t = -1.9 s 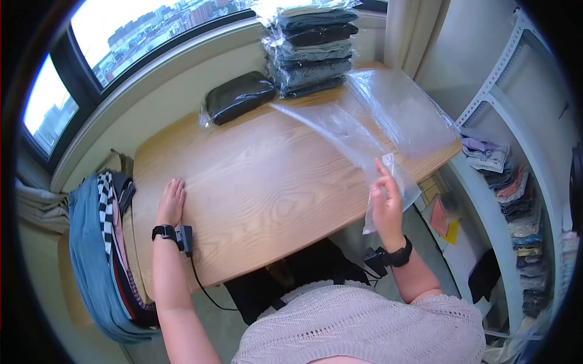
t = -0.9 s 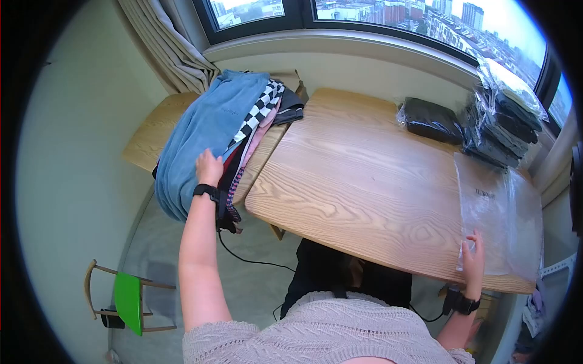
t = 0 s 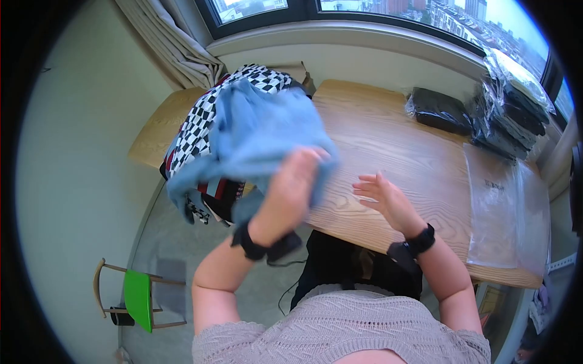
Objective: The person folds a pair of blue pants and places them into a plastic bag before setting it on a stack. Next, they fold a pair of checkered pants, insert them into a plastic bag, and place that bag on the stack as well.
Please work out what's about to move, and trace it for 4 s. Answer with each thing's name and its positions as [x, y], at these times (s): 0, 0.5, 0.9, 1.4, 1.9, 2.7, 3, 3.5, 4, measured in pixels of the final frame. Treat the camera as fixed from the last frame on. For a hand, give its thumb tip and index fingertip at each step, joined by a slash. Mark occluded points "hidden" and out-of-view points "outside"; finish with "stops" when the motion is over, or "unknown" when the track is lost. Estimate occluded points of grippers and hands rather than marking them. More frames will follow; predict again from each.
blue fleece pants: [262, 141] [327, 224] [322, 226] [247, 249] [158, 259] [219, 297] [221, 312] [212, 262] [225, 274]
left hand: [311, 159]/[323, 160] [273, 201]/[252, 178] [260, 230]/[252, 219] [140, 245]/[143, 232] [58, 303]/[54, 287] [145, 322]/[138, 300] [162, 346]/[156, 327] [149, 272]/[155, 265] [186, 290]/[175, 258]
right hand: [374, 177]/[359, 181] [353, 198]/[348, 189] [350, 199]/[347, 191] [241, 221]/[245, 216] [96, 210]/[97, 207] [214, 287]/[209, 260] [219, 296]/[209, 276] [183, 236]/[185, 238] [197, 280]/[188, 268]

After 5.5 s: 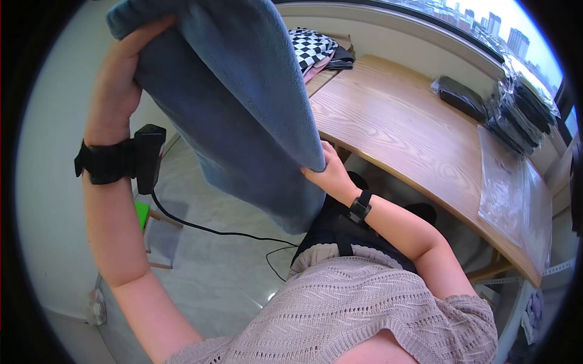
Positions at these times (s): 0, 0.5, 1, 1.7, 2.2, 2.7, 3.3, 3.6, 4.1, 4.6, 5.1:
blue fleece pants: [241, 114] [242, 106] [336, 23] [368, 149] [370, 127] [420, 108] [437, 146] [444, 156] [440, 159] [420, 171] [414, 144]
right hand: [301, 174]/[301, 156] [301, 198]/[297, 183] [458, 145]/[452, 137] [478, 144]/[478, 138] [468, 170]/[472, 166] [531, 165]/[532, 164] [517, 209]/[520, 209] [522, 209]/[525, 206] [520, 203]/[517, 204] [512, 208]/[512, 214] [517, 197]/[514, 206]

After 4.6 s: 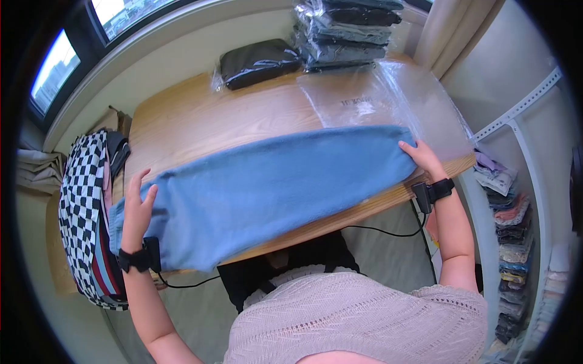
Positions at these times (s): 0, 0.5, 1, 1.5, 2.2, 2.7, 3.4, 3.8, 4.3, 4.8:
blue fleece pants: [269, 191] [236, 200] [254, 196] [238, 211] [228, 208] [229, 212] [229, 205] [226, 207] [250, 195] [283, 182]
left hand: [154, 189]/[148, 170] [219, 264]/[205, 243] [181, 247]/[171, 234] [156, 239]/[139, 215] [219, 262]/[219, 247] [187, 272]/[184, 260] [161, 258]/[155, 262] [156, 254]/[153, 250] [231, 238]/[222, 215] unknown
right hand: [398, 143]/[401, 143] [398, 131]/[398, 134] [407, 119]/[414, 109] [332, 190]/[339, 161] [258, 256]/[242, 240] [305, 225]/[293, 212] [293, 194]/[299, 192] [291, 195]/[298, 193] [300, 197]/[305, 195] [410, 156]/[424, 151]

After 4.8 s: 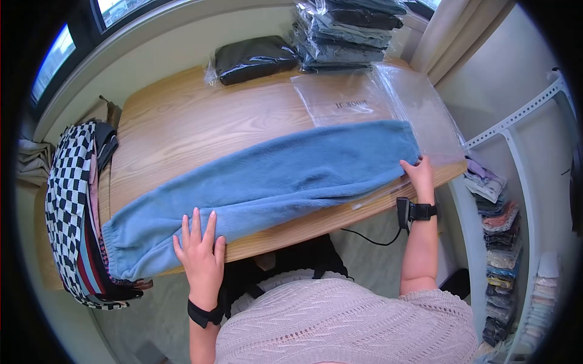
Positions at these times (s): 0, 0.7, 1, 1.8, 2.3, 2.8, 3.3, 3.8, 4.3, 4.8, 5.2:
blue fleece pants: [273, 182] [266, 184] [265, 185] [240, 194] [239, 195] [229, 198] [230, 199] [218, 202] [187, 208] [168, 227] [211, 205]
right hand: [403, 161]/[418, 156] [402, 146]/[400, 146] [410, 142]/[401, 138] [308, 198]/[298, 170] [287, 213]/[287, 183] [327, 185]/[333, 158] [358, 174]/[351, 168] [306, 189]/[306, 176] [244, 230]/[221, 196] [218, 235]/[190, 217] [308, 193]/[299, 188]

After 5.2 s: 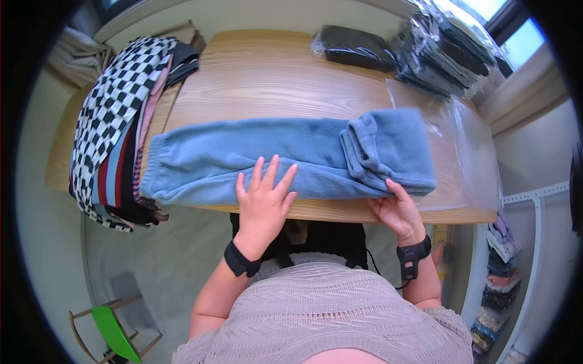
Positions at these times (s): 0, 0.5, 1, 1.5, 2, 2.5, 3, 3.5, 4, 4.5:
blue fleece pants: [296, 157] [318, 156] [317, 157] [330, 160] [321, 162] [332, 161] [325, 160] [317, 160] [276, 152] [260, 157]
right hand: [388, 181]/[378, 174] [423, 134]/[418, 129] [415, 132]/[408, 134] [424, 196]/[419, 157] [430, 196]/[423, 170] [396, 192]/[397, 169] [442, 186]/[428, 180] [404, 175]/[397, 168] [325, 191]/[322, 158] [317, 197]/[296, 173]

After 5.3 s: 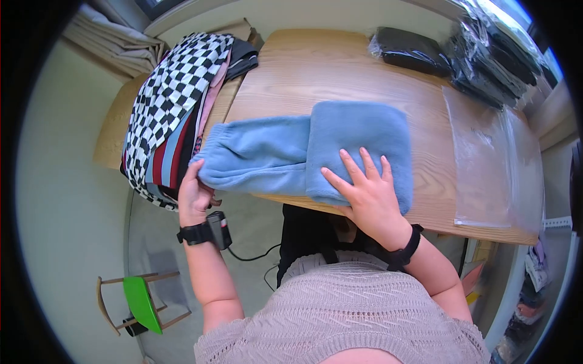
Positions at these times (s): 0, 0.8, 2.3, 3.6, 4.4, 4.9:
blue fleece pants: [319, 155] [364, 152] [379, 153] [340, 153] [248, 170] [237, 138]
plain clear plastic bag: [524, 171] [524, 171] [529, 174] [457, 107] [355, 106] [364, 118]
left hand: [201, 157]/[208, 153] [367, 200]/[378, 164] [369, 206]/[383, 170] [312, 165]/[312, 154] [218, 199]/[219, 188] [202, 183]/[218, 168]
right hand: [344, 202]/[327, 170] [343, 208]/[352, 166] [518, 193]/[525, 188] [386, 130]/[385, 127] [332, 163]/[331, 146] [338, 212]/[335, 173]

